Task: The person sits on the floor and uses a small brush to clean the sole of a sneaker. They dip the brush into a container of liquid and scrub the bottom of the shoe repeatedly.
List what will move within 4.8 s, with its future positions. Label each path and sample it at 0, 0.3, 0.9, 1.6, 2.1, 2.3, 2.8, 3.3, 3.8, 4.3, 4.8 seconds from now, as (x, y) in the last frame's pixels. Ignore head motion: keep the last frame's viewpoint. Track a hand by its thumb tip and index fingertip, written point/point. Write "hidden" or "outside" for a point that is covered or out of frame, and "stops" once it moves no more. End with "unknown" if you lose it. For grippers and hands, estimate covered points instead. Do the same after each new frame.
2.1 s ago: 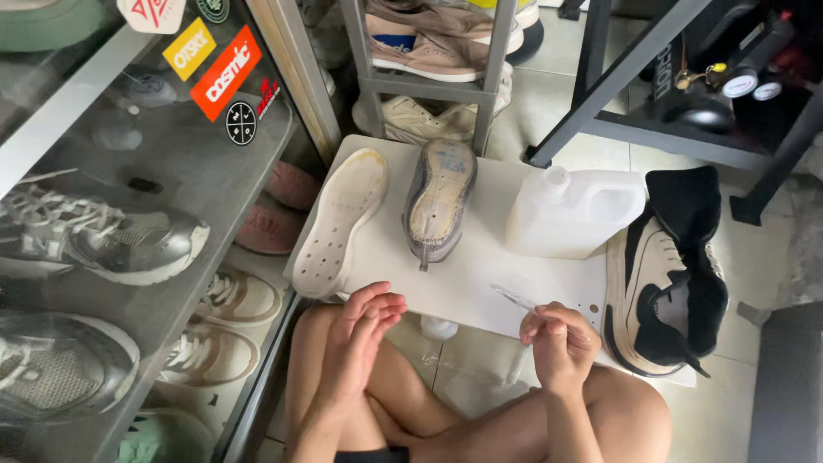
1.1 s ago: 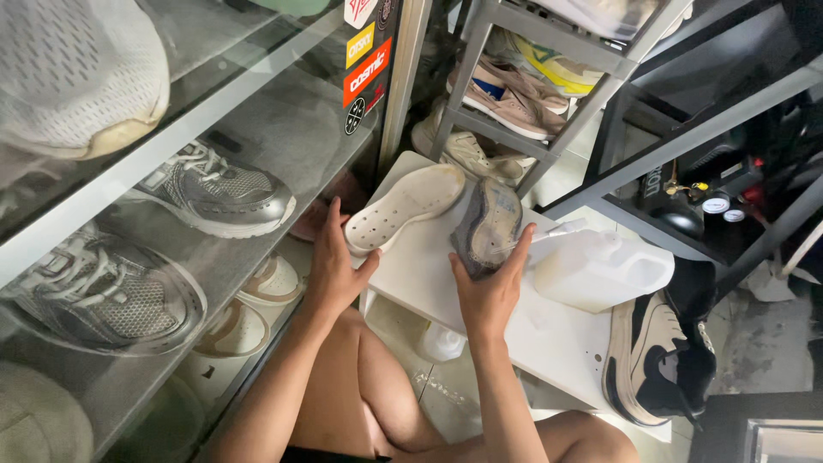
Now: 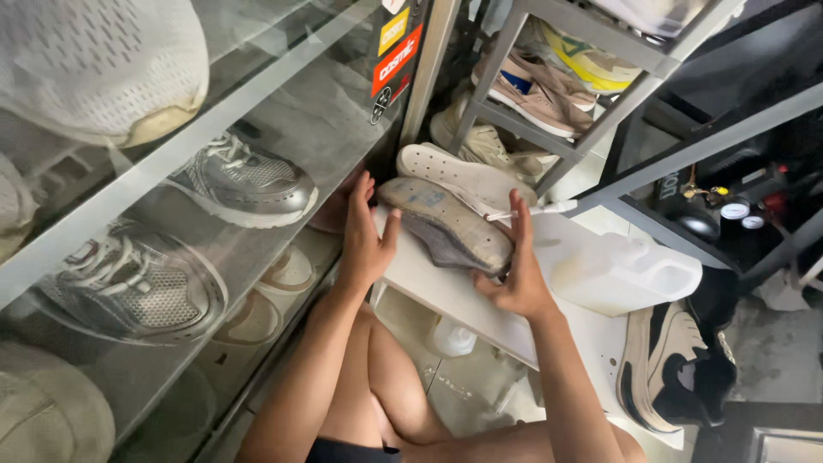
small clear-handled brush: (530, 211) (522, 194) (537, 206) (761, 396) (720, 344) (703, 358) (718, 346) (688, 335) (678, 333) (665, 328) (651, 323)
left hand: (395, 212)/(366, 176) (411, 218)/(371, 174) (397, 209)/(370, 177) (520, 346)/(524, 330) (722, 395)/(724, 368) (712, 401)/(714, 395) (730, 348)/(719, 317) (699, 320)/(690, 315) (693, 312)/(690, 320) (675, 313)/(676, 313) (664, 311)/(663, 311)
right hand: (476, 273)/(524, 197) (479, 254)/(519, 176) (470, 270)/(529, 194) (718, 388)/(732, 406) (701, 371)/(700, 352) (678, 391)/(679, 372) (685, 374)/(669, 366) (668, 358)/(656, 358) (668, 355)/(653, 332) (658, 353)/(639, 327) (643, 353)/(636, 327)

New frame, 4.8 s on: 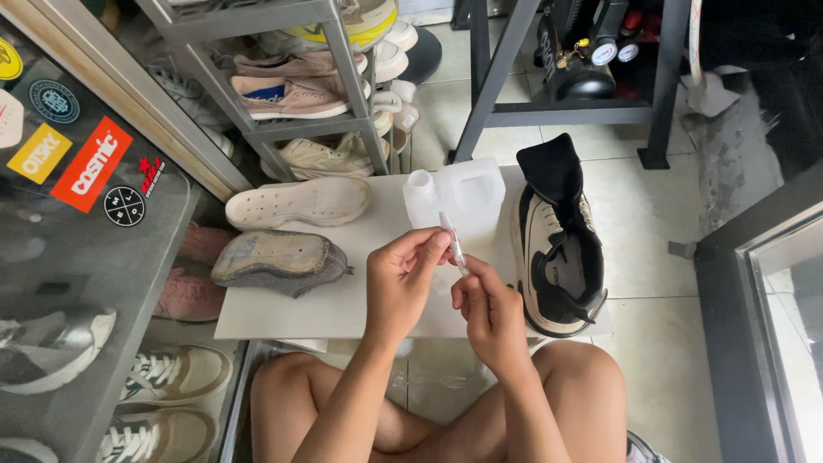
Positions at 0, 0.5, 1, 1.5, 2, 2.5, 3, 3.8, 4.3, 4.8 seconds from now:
small clear-handled brush: (457, 251) (463, 247) (454, 253) (464, 249) (458, 249) (446, 252) (439, 255) (443, 260) (444, 255) (476, 241)
left hand: (445, 238)/(454, 235) (447, 241)/(458, 243) (444, 240)/(451, 239) (417, 239)/(429, 270) (421, 236)/(434, 246) (425, 231)/(438, 228) (416, 233)/(431, 236) (436, 234)/(433, 233) (419, 236)/(432, 250) (411, 238)/(426, 251)
right hand: (475, 280)/(455, 260) (476, 279)/(455, 262) (473, 281)/(453, 262) (478, 277)/(451, 265) (474, 279)/(445, 267) (466, 279)/(440, 269) (462, 281)/(433, 273) (464, 280)/(438, 271) (465, 284)/(437, 279) (489, 275)/(463, 265)

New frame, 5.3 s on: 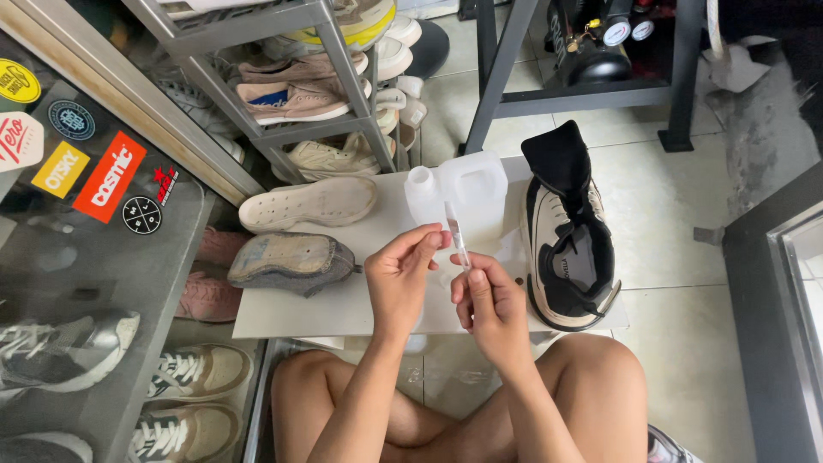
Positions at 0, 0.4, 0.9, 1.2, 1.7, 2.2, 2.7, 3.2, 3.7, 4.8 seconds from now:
small clear-handled brush: (459, 244) (457, 245) (470, 241) (469, 243) (436, 242) (438, 249) (435, 250) (446, 248) stops
left hand: (438, 235)/(441, 227) (425, 230)/(429, 256) (427, 238)/(434, 234) (428, 238)/(434, 264) (422, 243)/(432, 231) (424, 239)/(434, 246) (438, 239)/(433, 228) (432, 234)/(439, 235) (437, 235)/(443, 239) (443, 249)/(445, 249)
right hand: (477, 270)/(454, 259) (477, 271)/(455, 258) (488, 267)/(467, 252) (488, 269)/(472, 251) (463, 274)/(453, 255) (457, 270)/(444, 254) (455, 272)/(437, 260) (470, 271)/(442, 269) (470, 274)/(442, 274) (474, 272)/(453, 287)

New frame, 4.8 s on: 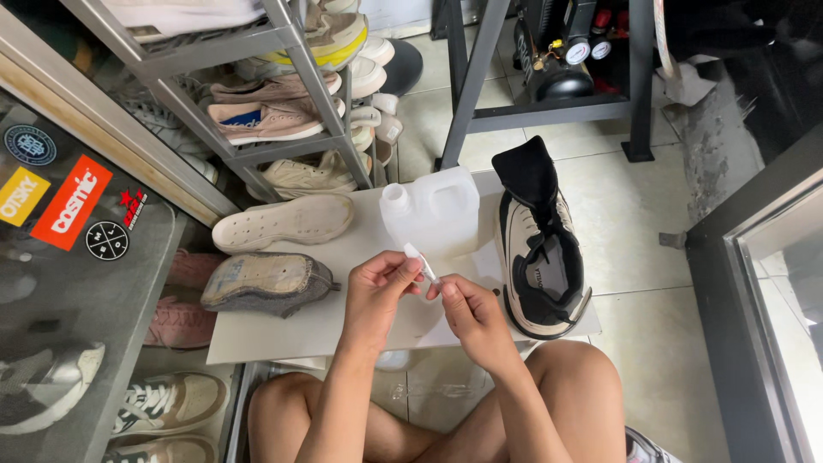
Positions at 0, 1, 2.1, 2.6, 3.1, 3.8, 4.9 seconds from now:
small clear-handled brush: (423, 266) (457, 250) (442, 257) (434, 256) (429, 268) (432, 267) (445, 255)
left hand: (419, 262)/(420, 262) (420, 262)/(430, 270) (436, 268)/(441, 289) (418, 255)/(429, 245) (425, 262)/(430, 259) (413, 252)/(429, 258) (421, 259)/(426, 277)
right hand: (449, 284)/(429, 300) (476, 273)/(449, 282) (455, 277)/(440, 273) (448, 281)/(441, 268) (440, 289)/(432, 272) (446, 285)/(440, 267) (463, 280)/(433, 286)

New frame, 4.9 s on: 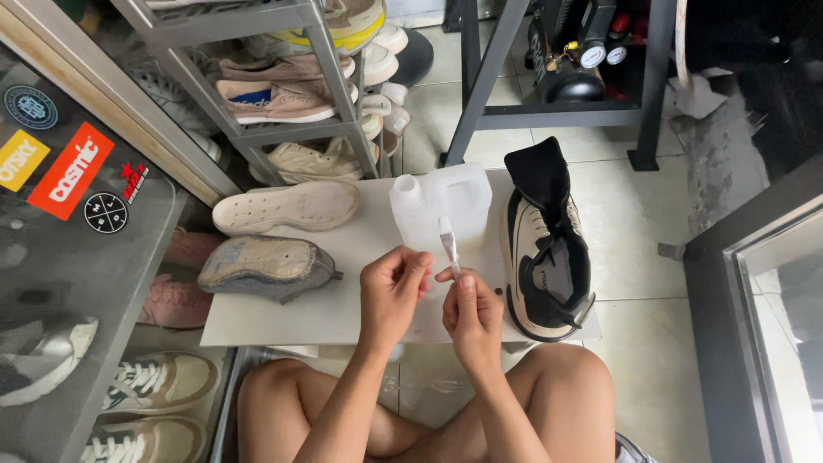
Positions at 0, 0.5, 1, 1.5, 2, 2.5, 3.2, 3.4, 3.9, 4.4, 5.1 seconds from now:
small clear-handled brush: (451, 251) (444, 249) (445, 246) (448, 247) (439, 251) (435, 253) (436, 255) (436, 249) stops
left hand: (427, 253)/(430, 272) (413, 284)/(417, 300) (408, 251)/(419, 276) (441, 253)/(445, 246) (441, 257)/(440, 263) (428, 247)/(432, 259) (424, 245)/(434, 254) (447, 256)/(443, 249) (443, 265)/(450, 262) (434, 261)/(435, 265) (433, 263)/(435, 270)
right hand: (468, 277)/(437, 281) (460, 276)/(434, 277) (460, 275)/(438, 270) (457, 277)/(448, 267) (451, 284)/(444, 268) (452, 278)/(430, 289) (455, 275)/(429, 286) (456, 278)/(441, 265) (456, 284)/(440, 272) (447, 279)/(442, 261) (450, 280)/(445, 260)

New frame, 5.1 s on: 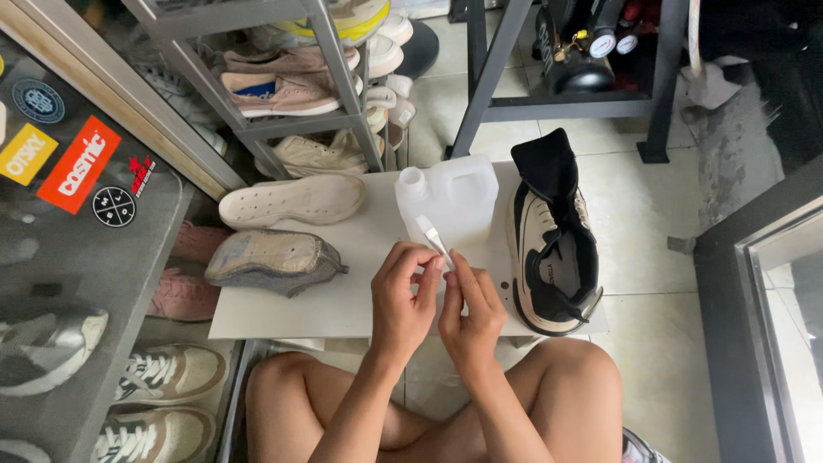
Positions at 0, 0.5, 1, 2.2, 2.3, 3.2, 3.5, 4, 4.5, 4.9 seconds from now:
small clear-handled brush: (437, 244) (463, 242) (460, 238) (456, 238) (444, 241) (446, 255) (440, 251) (444, 254) (435, 254) (424, 247)
left hand: (440, 256)/(442, 264) (426, 262)/(426, 287) (444, 254)/(456, 243) (438, 250)/(445, 268) (438, 248)/(445, 248) (450, 259)/(471, 263) (437, 251)/(460, 255) (447, 257)/(467, 258) (433, 256)/(460, 261) (428, 249)/(450, 240)
right hand: (457, 273)/(452, 253) (473, 271)/(460, 256) (474, 266)/(448, 264) (473, 266)/(451, 262) (462, 268)/(447, 263) (458, 276)/(440, 293) (452, 273)/(430, 287) (457, 271)/(436, 286) (447, 277)/(430, 287) (438, 282)/(424, 264)

